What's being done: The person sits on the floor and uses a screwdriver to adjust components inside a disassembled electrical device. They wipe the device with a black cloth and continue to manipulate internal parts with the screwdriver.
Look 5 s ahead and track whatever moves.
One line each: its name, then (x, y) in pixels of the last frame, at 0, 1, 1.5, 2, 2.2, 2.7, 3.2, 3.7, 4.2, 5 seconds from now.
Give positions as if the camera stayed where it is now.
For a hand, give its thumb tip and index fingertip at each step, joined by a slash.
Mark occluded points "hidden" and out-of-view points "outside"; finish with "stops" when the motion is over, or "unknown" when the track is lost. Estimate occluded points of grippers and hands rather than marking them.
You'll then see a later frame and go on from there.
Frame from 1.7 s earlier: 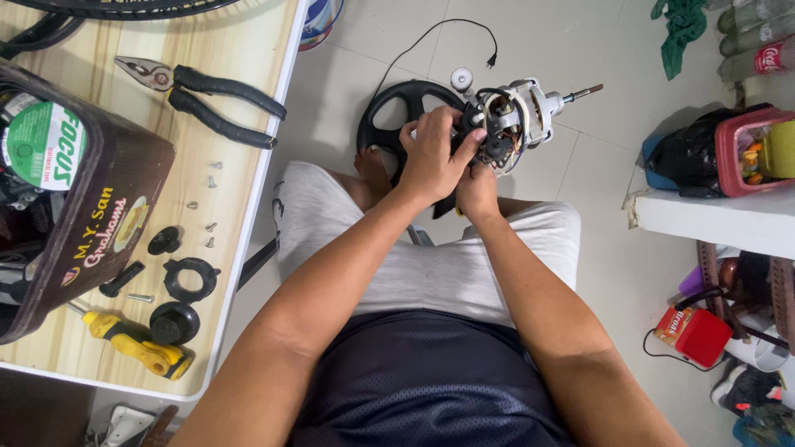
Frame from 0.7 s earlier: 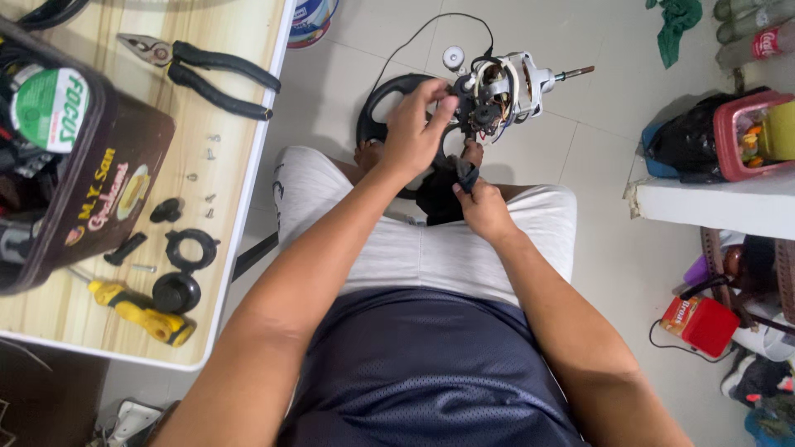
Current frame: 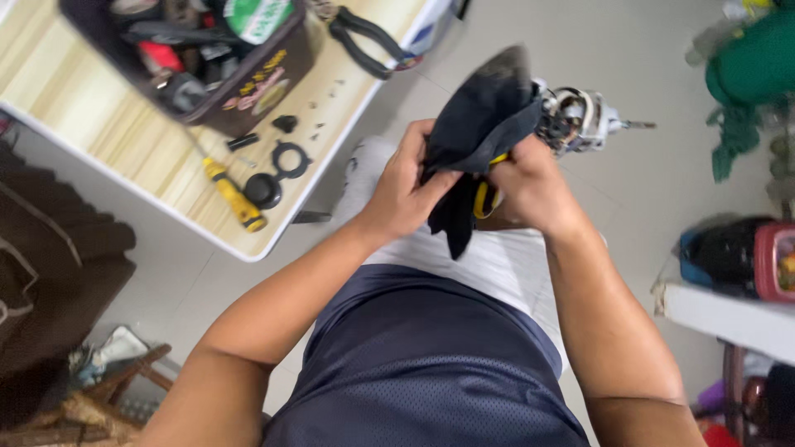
black cloth: (478, 130) (16, 85) hidden hidden hidden hidden hidden hidden hidden hidden
long screwdriver with yellow and black handle: (487, 189) (477, 228) (611, 195) (591, 139) (601, 137) (591, 140) (584, 144) (583, 154) stops
left hand: (451, 171)/(446, 134) (101, 263)/(80, 252) unknown
right hand: (489, 172)/(473, 142) (474, 232)/(465, 199) (578, 196)/(591, 191) (573, 147)/(577, 119) (573, 141)/(581, 117) (567, 142)/(577, 118) (562, 138)/(568, 118) (560, 147)/(563, 132) (560, 152)/(564, 137) (561, 152)/(568, 137)

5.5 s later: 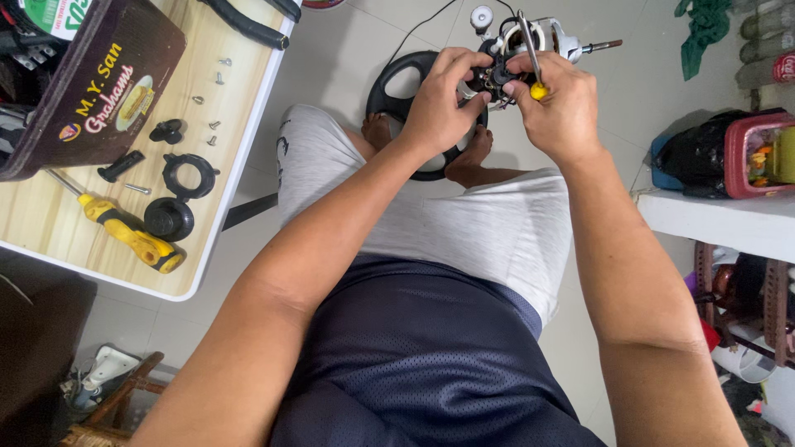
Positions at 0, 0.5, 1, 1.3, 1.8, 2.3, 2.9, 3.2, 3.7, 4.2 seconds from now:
stand fan with exposed motor: (522, 56) (518, 56) (519, 60) (516, 60) (513, 55) (516, 64) (516, 67) (515, 63) (502, 58) (498, 60)
long screwdriver with yellow and black handle: (538, 84) (537, 88) (562, 87) (537, 84) (531, 90) (538, 99) (537, 101) (540, 89) (528, 51) (523, 51)
left hand: (489, 98)/(491, 58) (493, 98)/(488, 69) (487, 92)/(494, 59) (485, 95)/(494, 63) (480, 92)/(492, 57) (491, 106)/(483, 80) (493, 110)/(486, 87) (492, 106)/(485, 80) (480, 90)/(485, 31) (481, 86)/(484, 35)
right hand: (509, 84)/(515, 66) (515, 87)/(513, 66) (530, 86)/(539, 62) (509, 87)/(518, 68) (496, 93)/(516, 70) (511, 97)/(513, 77) (506, 106)/(513, 82) (506, 96)/(516, 72) (511, 59)/(515, 50) (507, 67)/(508, 46)

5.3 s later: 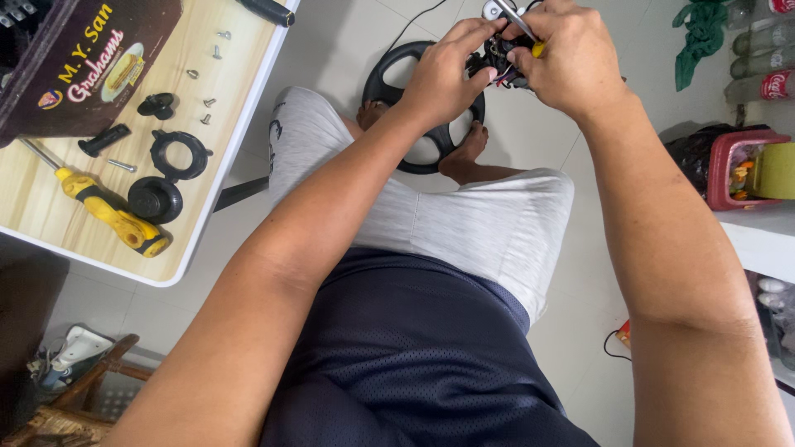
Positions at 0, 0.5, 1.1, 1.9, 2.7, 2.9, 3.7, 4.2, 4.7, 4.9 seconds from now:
stand fan with exposed motor: (507, 53) (508, 54) (514, 60) (529, 61) (524, 56) (525, 55) (531, 58) stops
long screwdriver with yellow and black handle: (535, 45) (535, 47) (540, 62) (571, 70) (550, 88) (550, 88) (591, 94) (566, 92) (577, 93) (594, 92)
left hand: (491, 74)/(503, 21) (496, 80)/(503, 23) (505, 96)/(498, 52) (498, 99)/(495, 52) (500, 95)/(483, 59) (499, 97)/(485, 61) (496, 97)/(483, 66) (500, 101)/(486, 65) stops
right hand: (515, 55)/(516, 37) (516, 59)/(513, 41) (517, 78)/(520, 52) (536, 80)/(543, 60) (530, 87)/(534, 73) (531, 86)/(534, 74) (557, 90)/(554, 81) (543, 90)/(540, 82) (545, 92)/(546, 83) (558, 92)/(558, 82)

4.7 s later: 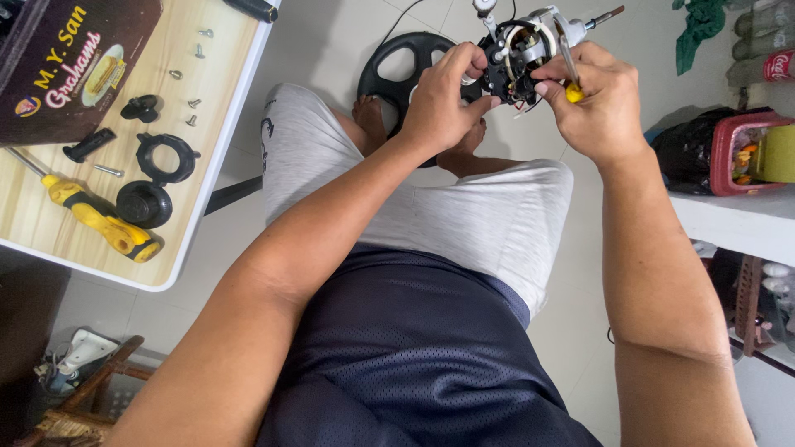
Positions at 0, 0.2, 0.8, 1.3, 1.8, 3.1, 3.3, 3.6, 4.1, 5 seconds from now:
stand fan with exposed motor: (524, 55) (527, 57) (525, 50) (524, 52) (532, 54) (522, 55) (522, 55) (521, 56) (513, 50) (513, 43)
long screwdriver with yellow and black handle: (574, 87) (591, 86) (580, 75) (563, 83) (592, 97) (549, 91) (546, 93) (545, 91) (552, 48) (537, 51)
left hand: (499, 100)/(481, 63) (498, 100)/(482, 64) (501, 101)/(485, 64) (501, 102)/(485, 65) (503, 107)/(493, 77) (507, 112)/(493, 60) (512, 115)/(496, 59) (517, 113)/(499, 59) (504, 92)/(497, 28) (502, 84)/(499, 26)
right hand: (541, 87)/(542, 78) (554, 86)/(554, 77) (543, 77)/(544, 63) (527, 81)/(526, 73) (586, 68)/(593, 52) (534, 81)/(528, 74) (530, 83)/(522, 74) (527, 87)/(522, 79) (513, 57)/(515, 42) (510, 55)/(509, 41)

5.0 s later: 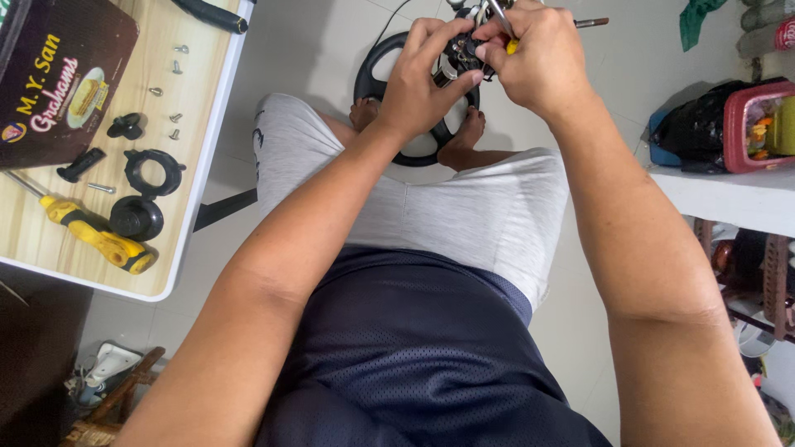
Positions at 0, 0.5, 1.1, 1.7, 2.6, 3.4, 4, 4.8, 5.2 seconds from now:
stand fan with exposed motor: (487, 37) (489, 32) (481, 29) (479, 28) (474, 27) (509, 26) (502, 33) (515, 35) (524, 35)
long screwdriver with yellow and black handle: (512, 43) (517, 48) (514, 36) (505, 22) (502, 23) (632, 79) (573, 181) (563, 156) (560, 151)
left hand: (480, 79)/(470, 21) (476, 85)/(463, 24) (472, 67)/(466, 5) (473, 59)/outside (471, 63)/(454, 10) (477, 66)/(473, 11) (480, 77)/(473, 22) (501, 79)/(489, 22) (512, 80)/(501, 24)
right hand: (486, 49)/(483, 36) (487, 58)/(485, 39) (487, 43)/(483, 25) (481, 27)/(479, 14) (484, 32)/(482, 19) (599, 71)/(617, 34) (545, 205)/(582, 165) (539, 183)/(565, 144) (534, 180)/(559, 142)

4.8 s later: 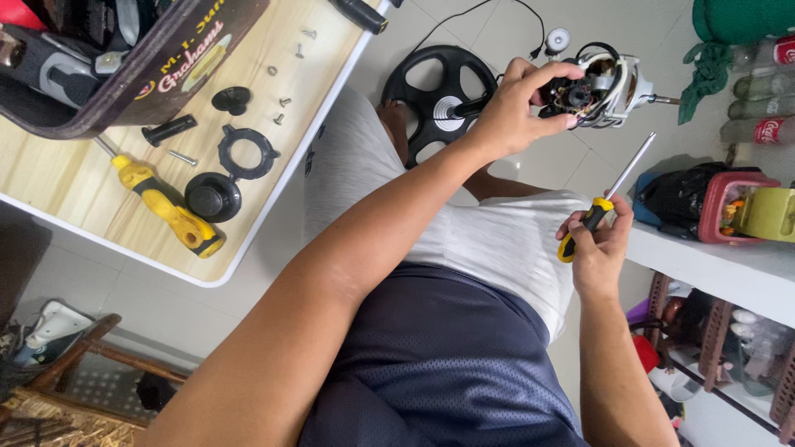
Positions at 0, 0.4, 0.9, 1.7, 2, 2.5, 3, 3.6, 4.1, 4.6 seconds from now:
stand fan with exposed motor: (599, 89) (603, 90) (606, 91) (597, 80) (600, 68) (595, 77) (596, 78) (596, 79) (550, 98) (584, 94)
long screwdriver with yellow and black handle: (601, 205) (602, 201) (608, 198) (464, 95) outside (307, 42) (274, 41) (271, 47) (611, 29) (607, 30)
small silver screw: (309, 34) (309, 34) (309, 34) (309, 34) (309, 34) (309, 34) hidden hidden hidden (588, 50)
left hand: (571, 125)/(579, 71) (578, 127)/(585, 75) (586, 132)/(589, 81) (555, 114)/(570, 70) (546, 119)/(566, 73) (560, 114)/(569, 60) (561, 114)/(572, 60) (562, 114)/(573, 61) (555, 120)/(561, 66) (561, 119)/(571, 63)
right hand: (573, 225)/(604, 195) (571, 222)/(602, 192) (577, 219)/(609, 189) (496, 145)/(493, 81) outside (335, 54)/outside (312, 30)/outside (309, 37)/(297, 5) (566, 58)/(589, 38) (596, 66)/(613, 40)

